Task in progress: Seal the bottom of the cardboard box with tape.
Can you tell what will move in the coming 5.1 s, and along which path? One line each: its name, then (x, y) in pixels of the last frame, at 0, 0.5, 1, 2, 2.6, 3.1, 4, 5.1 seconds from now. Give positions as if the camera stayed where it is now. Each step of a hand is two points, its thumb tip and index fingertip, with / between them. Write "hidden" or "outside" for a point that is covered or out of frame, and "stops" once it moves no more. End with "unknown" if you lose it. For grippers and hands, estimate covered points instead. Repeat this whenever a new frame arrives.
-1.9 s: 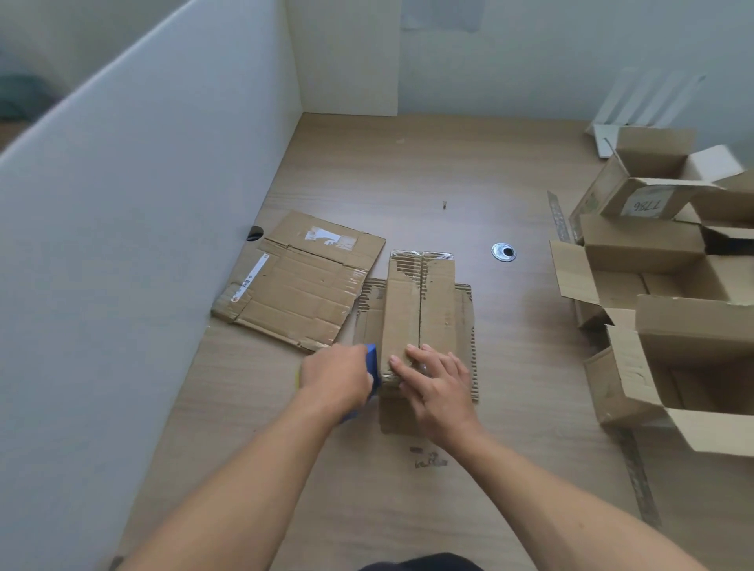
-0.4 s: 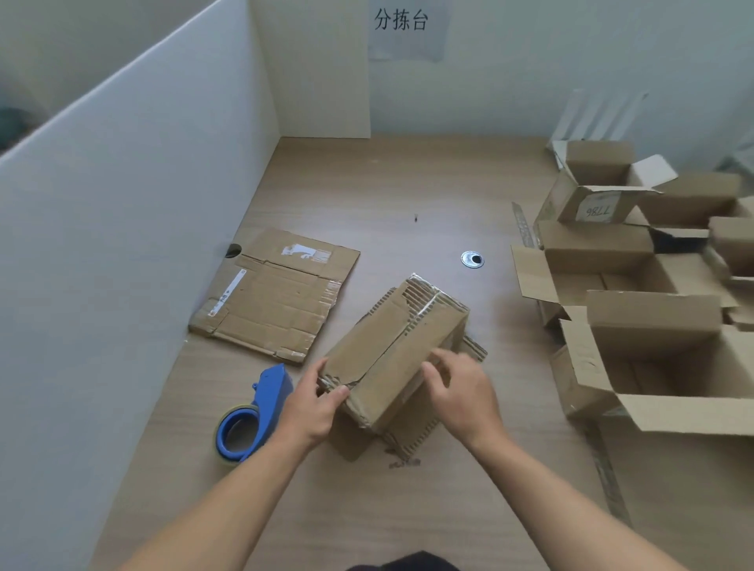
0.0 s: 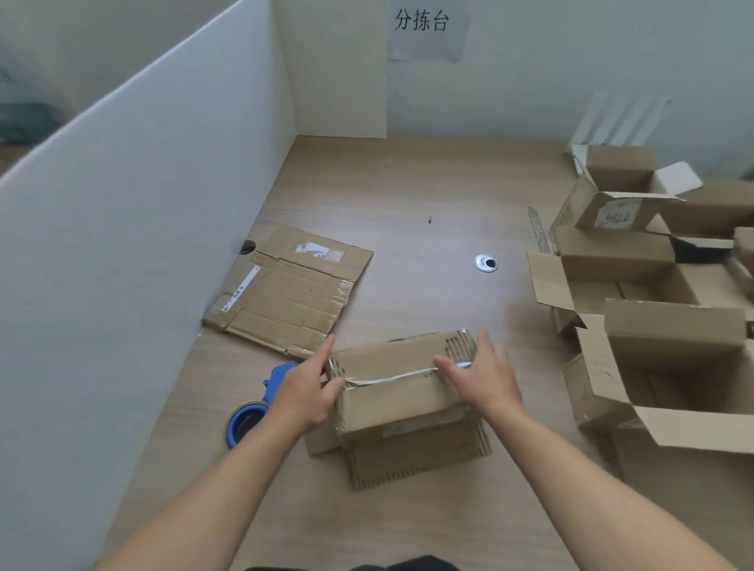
cardboard box with printed logo: (403, 394) (398, 409) (400, 408) (403, 410) (404, 409) (403, 409) (397, 354) (410, 374)
left hand: (339, 382)/(329, 339) (382, 385)/(310, 360) (330, 383)/(318, 360) (334, 372)/(330, 363) (334, 373)/(329, 359) (335, 380)/(328, 360) (332, 366)/(313, 345) (347, 339)/(329, 320)
right hand: (436, 355)/(483, 329) (420, 384)/(469, 379) (456, 380)/(465, 387) (455, 362)/(457, 369) (454, 361)/(454, 361) (451, 363)/(450, 368) (466, 373)/(469, 346) (482, 359)/(486, 335)

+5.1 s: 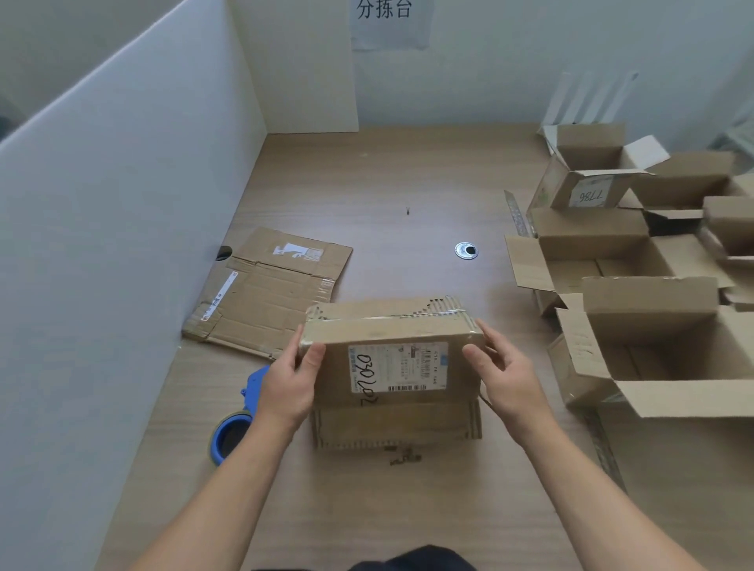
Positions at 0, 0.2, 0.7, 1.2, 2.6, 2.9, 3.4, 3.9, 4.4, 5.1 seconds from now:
cardboard box with printed logo: (394, 370) (394, 370) (387, 348) (394, 347) (396, 356) (387, 341) (404, 337) (392, 330) (387, 384) (395, 398)
left hand: (326, 340)/(308, 322) (316, 335)/(304, 318) (329, 340)/(296, 306) (347, 336)/(312, 315) (299, 336)/(306, 317) (293, 318)/(302, 314) (319, 338)/(305, 309) (316, 347)/(302, 318) (276, 386)/(294, 398) (310, 396)/(319, 366)
right hand: (464, 348)/(466, 324) (465, 334)/(471, 312) (448, 336)/(461, 313) (445, 346)/(459, 325) (491, 323)/(464, 335) (461, 355)/(461, 339) (458, 344)/(460, 339) (459, 338)/(465, 306) (482, 367)/(481, 347) (461, 395)/(471, 367)

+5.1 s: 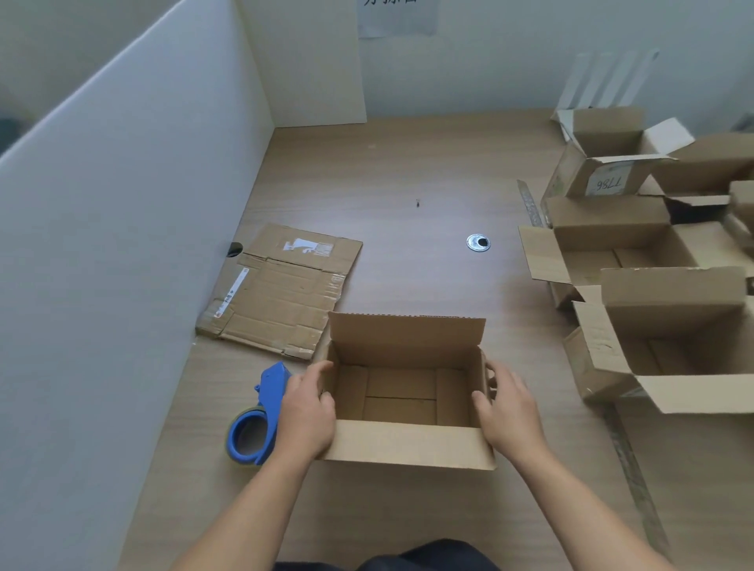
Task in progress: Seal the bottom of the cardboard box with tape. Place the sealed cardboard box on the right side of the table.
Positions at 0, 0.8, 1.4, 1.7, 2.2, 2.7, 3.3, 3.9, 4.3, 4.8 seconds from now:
cardboard box with printed logo: (408, 393) (410, 391) (404, 409) (425, 425) (465, 483) (510, 469) outside outside outside outside
left hand: (323, 392)/(331, 362) (361, 444)/(356, 412) (350, 451)/(339, 441) (362, 490)/(365, 452) (387, 495)/(394, 437) (415, 494)/(408, 440) outside/(608, 524) outside outside outside
right hand: (475, 390)/(485, 362) (436, 353)/(444, 320) (440, 366)/(442, 352) (409, 518)/(415, 456) (453, 567)/(470, 480) (514, 559)/(506, 504) outside outside outside outside

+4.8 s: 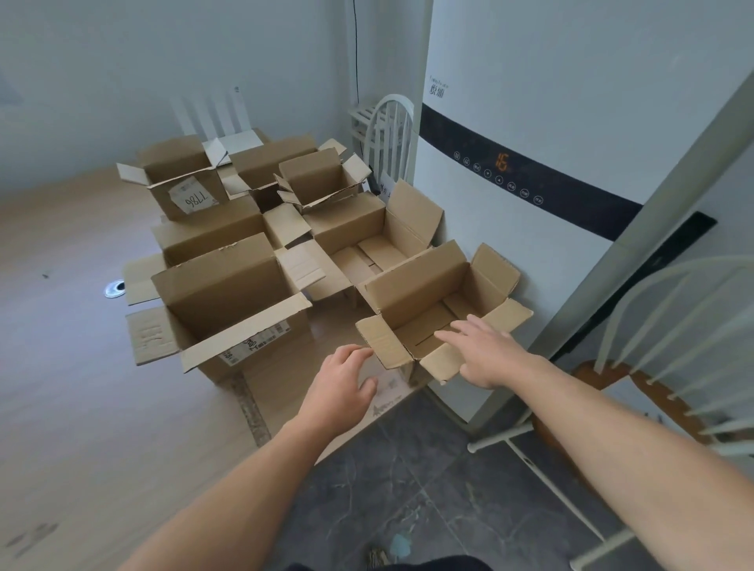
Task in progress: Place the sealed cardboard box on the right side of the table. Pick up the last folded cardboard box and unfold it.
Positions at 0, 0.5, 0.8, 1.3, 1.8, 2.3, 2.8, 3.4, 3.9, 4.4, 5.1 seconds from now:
left hand: (375, 371)/(371, 344) (267, 401)/(268, 374) (89, 466)/(94, 431) outside outside outside outside outside outside outside outside
right hand: (469, 361)/(437, 328) (331, 370)/(343, 358) (172, 417)/(194, 396) outside outside outside outside outside outside outside outside

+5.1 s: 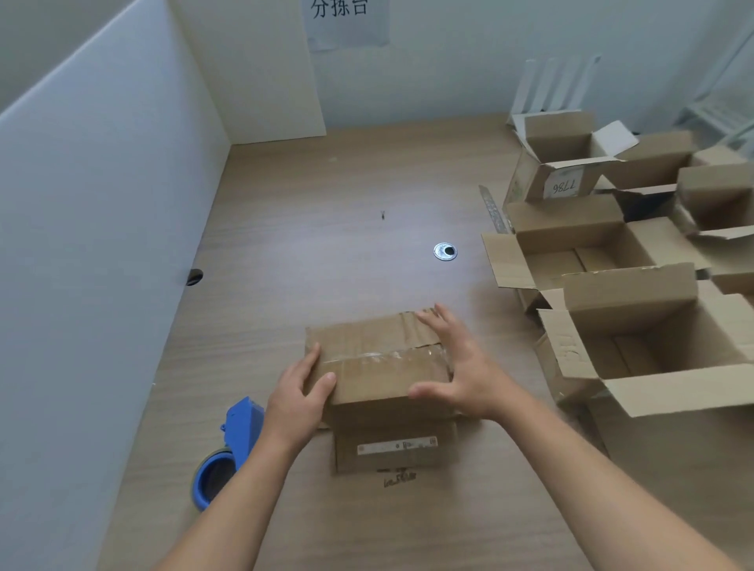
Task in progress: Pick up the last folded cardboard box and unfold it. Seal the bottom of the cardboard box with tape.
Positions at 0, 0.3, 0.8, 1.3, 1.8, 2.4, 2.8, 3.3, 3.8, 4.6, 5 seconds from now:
cardboard box with narrow white label: (383, 383) (386, 393) (387, 393) (385, 398) (384, 400) (382, 399) (393, 400) (394, 406) (406, 400) stops
blue tape dispenser: (227, 454) (227, 454) (227, 454) (228, 456) (231, 451) (284, 362) (333, 376) (355, 376) (368, 374) stops
left hand: (331, 372)/(316, 340) (346, 387)/(329, 352) (346, 393)/(327, 359) (274, 417)/(257, 395) (252, 457)/(226, 415) (288, 395)/(305, 342) (314, 405)/(365, 372) (351, 403)/(383, 354) (363, 404)/(398, 351) (363, 404)/(396, 351) (363, 414)/(401, 355)
right hand: (407, 391)/(412, 317) (413, 419)/(409, 353) (376, 391)/(376, 365) (378, 388)/(373, 364) (379, 389)/(372, 361) (383, 371)/(378, 337) (391, 369)/(391, 327) (408, 365)/(407, 371) (476, 346)/(472, 356) (467, 357)/(473, 380) (464, 347)/(469, 361)

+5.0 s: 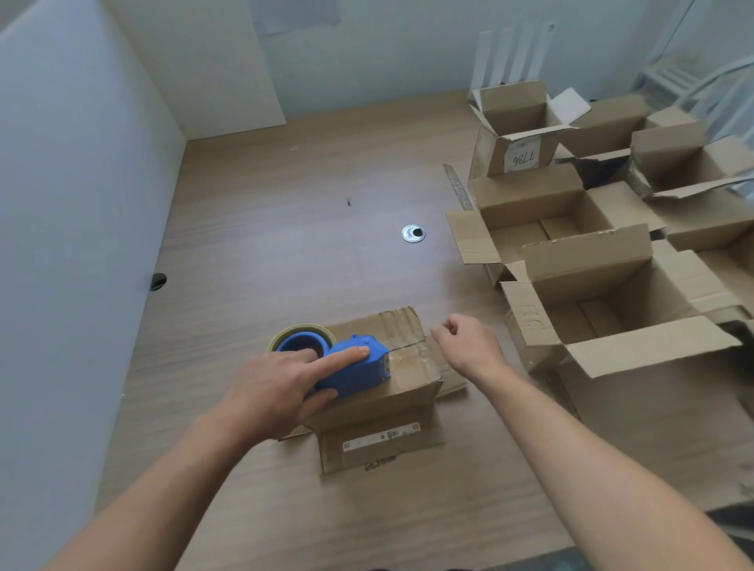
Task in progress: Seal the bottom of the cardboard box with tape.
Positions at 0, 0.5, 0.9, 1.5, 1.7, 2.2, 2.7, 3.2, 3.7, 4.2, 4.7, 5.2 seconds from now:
cardboard box with narrow white label: (372, 384) (367, 383) (352, 383) (344, 381) (346, 380) (348, 366) (337, 361) (329, 364) (330, 362) (331, 356) (297, 359) (295, 365)
blue tape dispenser: (331, 361) (307, 363) (217, 398) (204, 395) (215, 399) (253, 443) (246, 467) (262, 477) (280, 462) (217, 461) (213, 422) (221, 413)
left hand: (332, 401)/(363, 340) (299, 377)/(329, 328) (209, 403)/(242, 346) (201, 393)/(236, 349) (213, 394)/(246, 358) (247, 444)/(264, 394) (238, 469)/(249, 415) (263, 471)/(274, 427) (280, 448)/(278, 413) (216, 451)/(206, 405) (223, 438)/(193, 386) (233, 446)/(239, 397)
right hand: (432, 326)/(438, 339) (414, 332)/(426, 345) (413, 332)/(423, 344) (409, 334)/(420, 345) (408, 332)/(417, 340) (332, 389)/(341, 365) (332, 386)/(325, 362) (326, 387)/(311, 354) (305, 402)/(297, 371) (306, 430)/(317, 378) (375, 382)/(324, 367) (341, 376)/(338, 339)

